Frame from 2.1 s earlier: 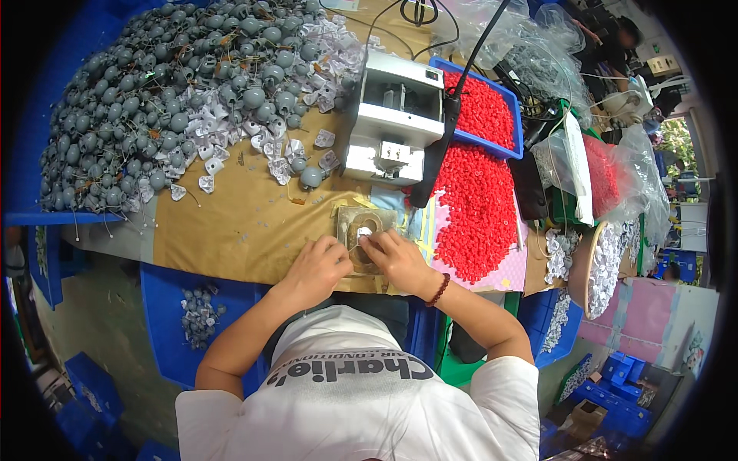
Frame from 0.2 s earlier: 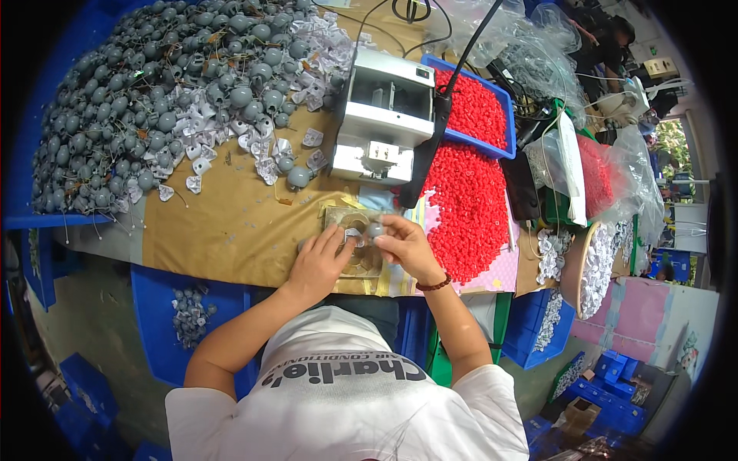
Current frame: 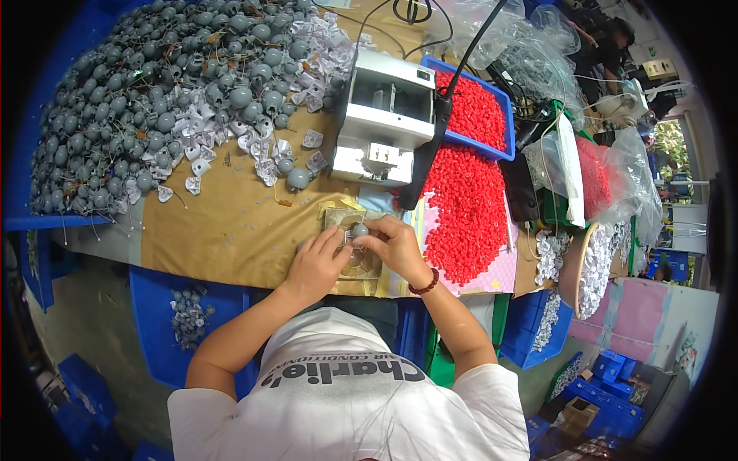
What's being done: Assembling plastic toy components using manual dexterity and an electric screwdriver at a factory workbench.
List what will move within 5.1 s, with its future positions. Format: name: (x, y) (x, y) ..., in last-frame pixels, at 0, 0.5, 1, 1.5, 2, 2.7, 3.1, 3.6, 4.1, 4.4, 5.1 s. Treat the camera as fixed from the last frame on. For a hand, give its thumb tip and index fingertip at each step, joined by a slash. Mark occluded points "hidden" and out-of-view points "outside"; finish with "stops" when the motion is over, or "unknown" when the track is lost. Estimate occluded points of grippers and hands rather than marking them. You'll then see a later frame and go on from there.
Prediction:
black electric screwdriver: (427, 152) (427, 152) (476, 159) (425, 108) (420, 211) (433, 265) (423, 262) (447, 171) (428, 158) stops
white plastic toy base: (349, 236) hidden hidden hidden hidden hidden hidden (351, 239) (353, 243) (352, 243) (265, 284)
grey round toy shell with string: (360, 232) (361, 230) hidden hidden hidden (359, 238) (358, 237) (354, 235) (356, 239) (355, 238) (272, 280)
left hand: (335, 260)/(347, 247) (350, 253)/(357, 229) (350, 246)/(357, 227) (351, 247)/(357, 229) (353, 248)/(353, 235) (352, 253)/(358, 232) (350, 254)/(358, 230) (351, 247)/(351, 226) (350, 249)/(350, 232) (351, 248)/(352, 230) (268, 287)/(274, 267)
right hand: (357, 242)/(365, 228) (360, 236)/(369, 213) (435, 155)/(482, 138) (382, 122)/(403, 93) (367, 222)/(401, 169) (367, 248)/(376, 241) (364, 250)/(372, 242) (422, 183)/(439, 170) (354, 217)/(352, 212) (360, 211)/(361, 205) (403, 216)/(398, 209)

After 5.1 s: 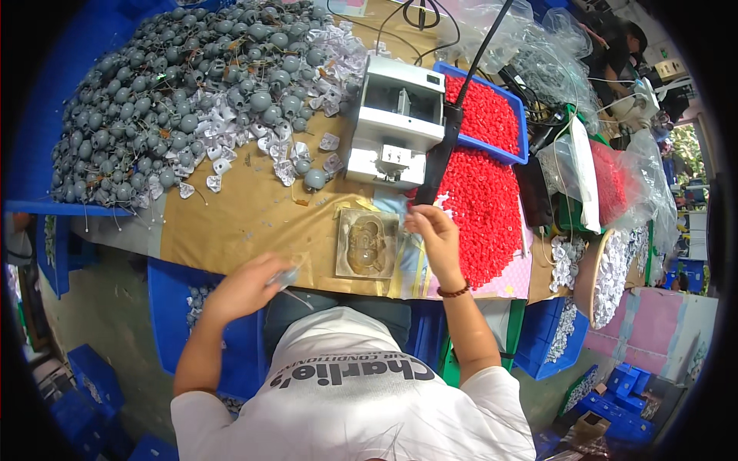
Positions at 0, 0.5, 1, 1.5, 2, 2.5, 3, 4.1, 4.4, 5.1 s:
white plastic toy base: (285, 172) (279, 168) (281, 212) (367, 239) stops
grey round toy shell with string: (315, 179) (315, 179) (315, 179) (315, 179) (296, 184) (313, 245) (359, 278) hidden hidden hidden
small red plastic piece: hidden hidden hidden (412, 220) (397, 227) (382, 234) (366, 240) hidden hidden hidden
left hand: (282, 283)/(289, 263) (279, 187)/(283, 173) (286, 229)/(282, 213) (357, 245)/(361, 221) (306, 189)/(294, 171) (331, 250)/(320, 230) (355, 288)/(360, 267) (348, 258)/(357, 242) (347, 260)/(355, 247) (346, 258)/(351, 248)
right hand: (415, 217)/(411, 210) (462, 215)/(461, 208) (443, 211)/(444, 209) (413, 231)/(413, 226) (367, 253)/(367, 244) (357, 266)/(356, 232) (376, 264)/(370, 251) (373, 260)/(370, 247) (371, 261)/(371, 254) (380, 259)/(370, 245)

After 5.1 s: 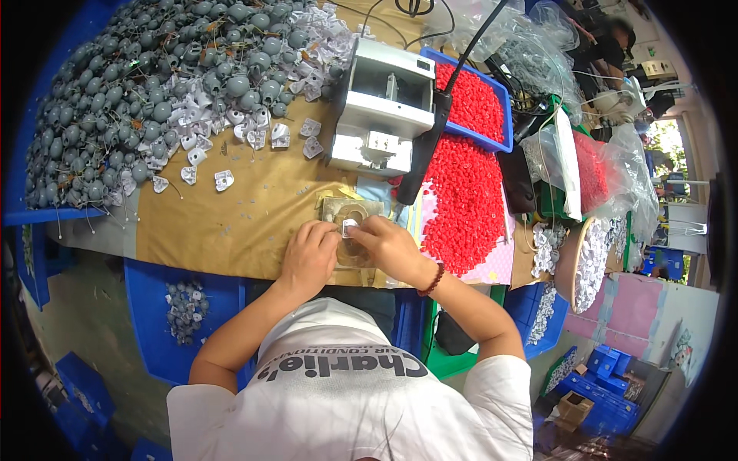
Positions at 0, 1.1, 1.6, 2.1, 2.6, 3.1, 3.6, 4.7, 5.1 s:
black electric screwdriver: (426, 148) (426, 148) (426, 148) (426, 148) (426, 148) (426, 148) (430, 146) (416, 184) (416, 226)
grey round toy shell with string: hidden hidden hidden (403, 222) (367, 229) (360, 219) hidden hidden hidden
left hand: (330, 249)/(335, 239) (332, 247)/(337, 236) (336, 251)/(348, 230) (334, 251)/(347, 232) (335, 253)/(346, 234) (344, 242)/(352, 217) (345, 236)/(353, 217) stops
right hand: (365, 250)/(354, 236) (360, 255)/(362, 249) (393, 241)/(387, 219) (390, 228)/(391, 219) (363, 234)/(364, 224) (350, 229)/(361, 209) (416, 151)/(434, 137) (366, 198)/(394, 149) (353, 234)/(353, 209)

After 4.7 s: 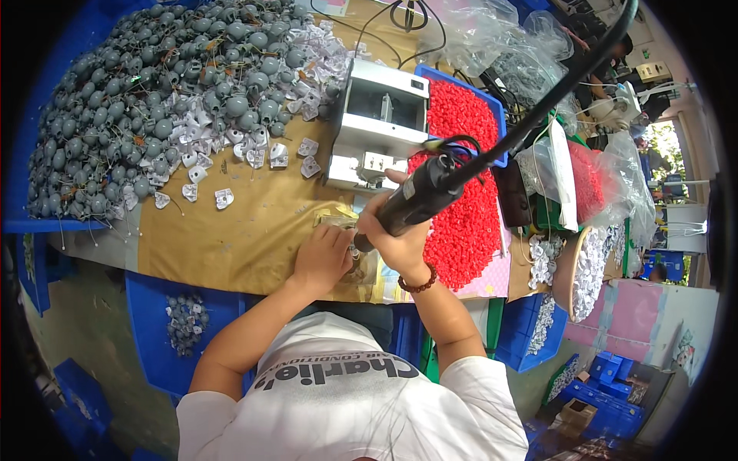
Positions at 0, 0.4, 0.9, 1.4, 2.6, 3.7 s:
black electric screwdriver: (411, 203) (411, 243) (412, 272) (392, 236) (420, 166) (420, 166)
left hand: (344, 253)/(352, 233) (345, 253)/(353, 234) (346, 253)/(352, 236) (345, 253)/(348, 227) (342, 257)/(346, 236) (215, 218)/(223, 201)
right hand: (362, 218)/(389, 169) (350, 251)/(350, 227) (354, 252)/(364, 244) (347, 246)/(349, 230) (355, 211)/(358, 212) (422, 211)/(422, 208)

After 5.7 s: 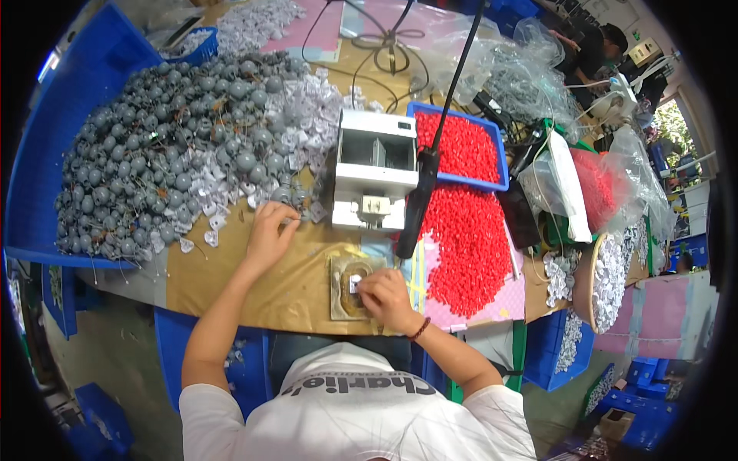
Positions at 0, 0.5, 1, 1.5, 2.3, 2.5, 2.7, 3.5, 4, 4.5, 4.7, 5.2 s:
grey round toy shell with string: hidden hidden (277, 222) (260, 272) hidden hidden hidden hidden (400, 270) (363, 279) (362, 277) hidden
left hand: (294, 218)/(291, 216) (275, 253)/(272, 242) (273, 196)/(273, 194) (271, 239)/(272, 242) (345, 323)/(346, 315) (347, 325)/(349, 318) (341, 320)/(344, 314) (345, 309)/(355, 289) (342, 307)/(356, 289) (343, 307)/(352, 292) (346, 304)/(353, 288) (357, 292)/(359, 278)
right hand: (365, 298)/(362, 291) (366, 300)/(361, 290) (366, 293)/(364, 277) (355, 286)/(353, 272) (368, 300)/(358, 289) (366, 302)/(357, 289) (368, 305)/(359, 291) (396, 292)/(391, 275) (393, 281)/(393, 263) (363, 289)/(370, 276) (361, 287)/(371, 274) (411, 210)/(426, 196)

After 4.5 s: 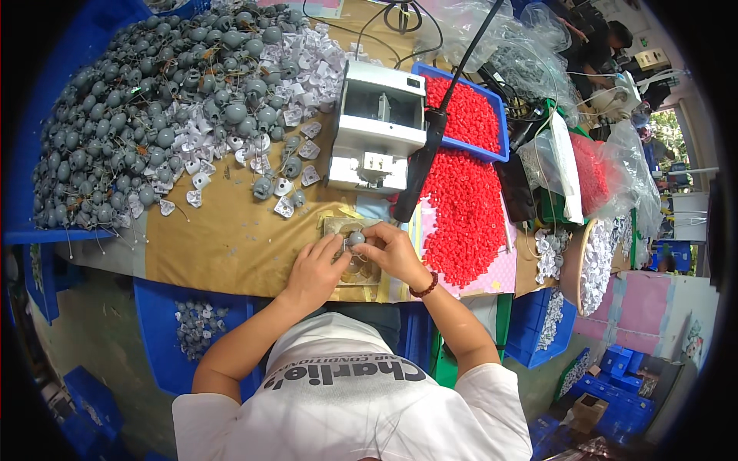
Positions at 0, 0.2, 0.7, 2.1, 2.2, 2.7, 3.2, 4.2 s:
black electric screwdriver: (422, 165) (422, 165) (422, 164) (428, 129) (416, 123) (414, 213) (423, 253) (424, 166)
left hand: (335, 269)/(345, 253) (338, 265)/(347, 248) (350, 252)/(353, 237) stops
right hand: (356, 250)/(363, 237) (354, 248)/(365, 235) (411, 168)/(428, 155) (380, 135)/(406, 101) (373, 134)/(395, 101) (368, 226)/(393, 180) (365, 251)/(387, 232) (385, 230)/(391, 215)

